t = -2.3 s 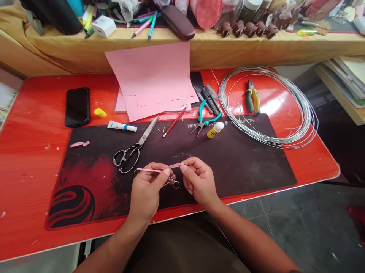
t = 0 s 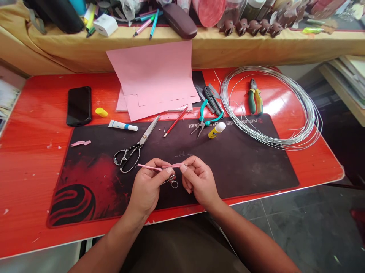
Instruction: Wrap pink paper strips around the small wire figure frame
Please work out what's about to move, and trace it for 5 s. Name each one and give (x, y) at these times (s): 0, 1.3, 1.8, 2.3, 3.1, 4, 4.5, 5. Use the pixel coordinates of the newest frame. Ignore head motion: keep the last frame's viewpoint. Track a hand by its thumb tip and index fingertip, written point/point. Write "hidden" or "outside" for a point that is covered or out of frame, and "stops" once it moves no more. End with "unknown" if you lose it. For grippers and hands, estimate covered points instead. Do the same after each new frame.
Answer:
small wire figure frame: (172, 180) (165, 183) (165, 184) (163, 188) (160, 188) (162, 189) (160, 187) (166, 191)
narrow pink paper strip: (164, 168) (163, 168) (164, 169) (162, 172) (157, 172) (157, 172) (157, 172) (155, 179)
left hand: (174, 167)/(169, 168) (172, 169)/(165, 171) (172, 171)/(166, 172) (170, 174)/(164, 176) (168, 172)/(161, 174) (167, 173)/(162, 174) (167, 174)/(162, 174) (168, 178)/(165, 182)
right hand: (182, 164)/(183, 169) (177, 169)/(178, 169) (178, 171)/(178, 171) (177, 174)/(176, 175) (176, 174)/(175, 175) (177, 175)/(176, 174) (178, 173)/(174, 178) (180, 168)/(177, 171)

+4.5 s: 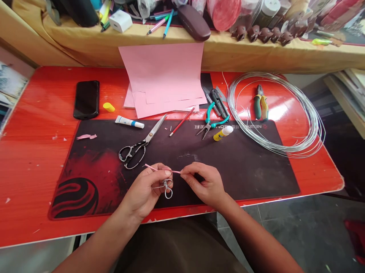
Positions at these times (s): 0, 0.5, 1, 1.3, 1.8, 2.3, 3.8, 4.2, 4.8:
small wire figure frame: (167, 185) (172, 190) (172, 191) (173, 188) (173, 184) (173, 180) (171, 185) stops
narrow pink paper strip: (164, 171) (162, 178) (162, 176) (163, 171) (165, 167) (166, 161) (165, 168) stops
left hand: (174, 173)/(168, 173) (175, 177)/(170, 180) (176, 179)/(173, 180) (180, 175)/(174, 175) (181, 172)/(175, 171) (181, 169)/(177, 166) (181, 176)/(177, 175) stops
right hand: (184, 173)/(180, 177) (187, 168)/(183, 170) (180, 175)/(179, 180) (180, 174)/(181, 178) (181, 171)/(182, 176) (181, 168)/(183, 174) (182, 175)/(182, 181) (181, 175)/(181, 181) (179, 174)/(179, 177)

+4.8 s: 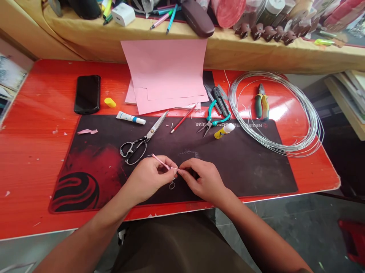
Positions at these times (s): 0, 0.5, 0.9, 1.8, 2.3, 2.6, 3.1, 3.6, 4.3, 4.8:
small wire figure frame: (172, 183) (172, 180) (172, 180) (174, 185) (176, 181) (174, 176) (171, 179) (172, 176) (174, 175) (174, 174)
narrow pink paper strip: (166, 165) (166, 165) (169, 165) hidden hidden (177, 169) (174, 173) (174, 172) (177, 170) (176, 168)
left hand: (179, 171)/(176, 173) (181, 170)/(176, 170) (177, 173)/(176, 164) (172, 168)/(169, 177) (175, 164)/(173, 171) (176, 166)/(177, 171) (174, 168)/(172, 177) (173, 166)/(171, 173) (175, 164)/(178, 167) (174, 164)/(175, 169)

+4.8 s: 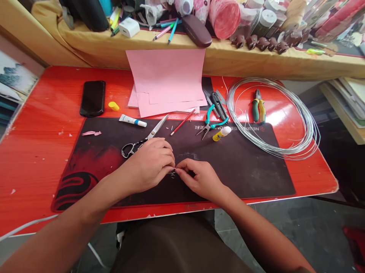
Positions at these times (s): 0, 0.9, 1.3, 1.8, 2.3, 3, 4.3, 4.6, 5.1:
small wire figure frame: (173, 174) (172, 175) (175, 175) (180, 173) (181, 169) (180, 171) hidden hidden (179, 177)
narrow pink paper strip: (175, 168) (177, 166) (176, 167) (178, 164) (181, 162) (180, 164) (182, 159) (182, 158) (183, 162)
left hand: (173, 165)/(174, 170) (172, 164)/(171, 170) (173, 165)/(173, 171) (178, 166)/(180, 164) (178, 161)/(178, 165) (179, 166)/(177, 168) (180, 163)/(182, 164) (179, 162)/(181, 163) (178, 165)/(184, 166)
right hand: (177, 171)/(177, 173) (180, 170)/(179, 168) (180, 167)/(180, 170) (182, 163)/(182, 167) (181, 163)/(183, 166) (182, 164)/(184, 167) (184, 159)/(186, 163) (184, 158)/(184, 161) (185, 159)/(189, 168)

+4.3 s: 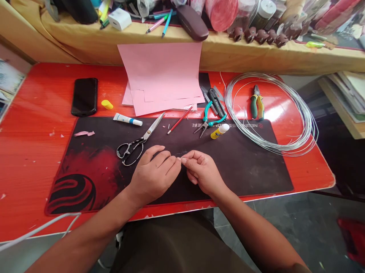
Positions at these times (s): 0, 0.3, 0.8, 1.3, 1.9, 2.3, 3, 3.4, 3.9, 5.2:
small wire figure frame: hidden hidden (177, 177) (177, 177) hidden hidden (176, 176) (178, 172) (177, 169) (172, 155)
narrow pink paper strip: (180, 159) (179, 158) (181, 162) (182, 162) (180, 160) (180, 161) (179, 161) (178, 163) hidden (155, 165)
left hand: (177, 163)/(180, 163) (176, 162)/(178, 162) (175, 165)/(182, 166) (176, 165)/(182, 166) (176, 162)/(181, 165) (175, 164)/(181, 166) (175, 160)/(177, 164) (175, 162)/(176, 165) (176, 159)/(176, 162) (172, 150)/(170, 155)
right hand: (181, 158)/(184, 162) (181, 157)/(181, 161) (182, 159)/(187, 168) (182, 157)/(188, 168) (182, 158)/(182, 165) (180, 160)/(182, 166) (178, 162)/(180, 163) (179, 162)/(180, 166) (179, 159)/(181, 164) (166, 144)/(174, 147)

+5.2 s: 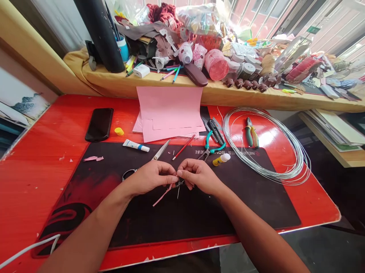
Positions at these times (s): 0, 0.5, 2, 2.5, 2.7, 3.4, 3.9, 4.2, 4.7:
small wire figure frame: (179, 184) (176, 162) (184, 160) (182, 161) (180, 162) stops
narrow pink paper strip: (163, 195) (167, 181) (178, 166) (178, 165) (176, 164) stops
left hand: (180, 179)/(177, 184) (169, 160)/(169, 161) (181, 167)/(177, 165) (181, 167)/(176, 165) (181, 168)/(176, 171) (176, 167)/(173, 174) (178, 168)/(173, 177) (177, 167)/(175, 163) (180, 167)/(175, 167)
right hand: (174, 173)/(180, 175) (185, 158)/(183, 164) (186, 162)/(186, 168) (186, 163)/(186, 168) (184, 165)/(184, 171) stops

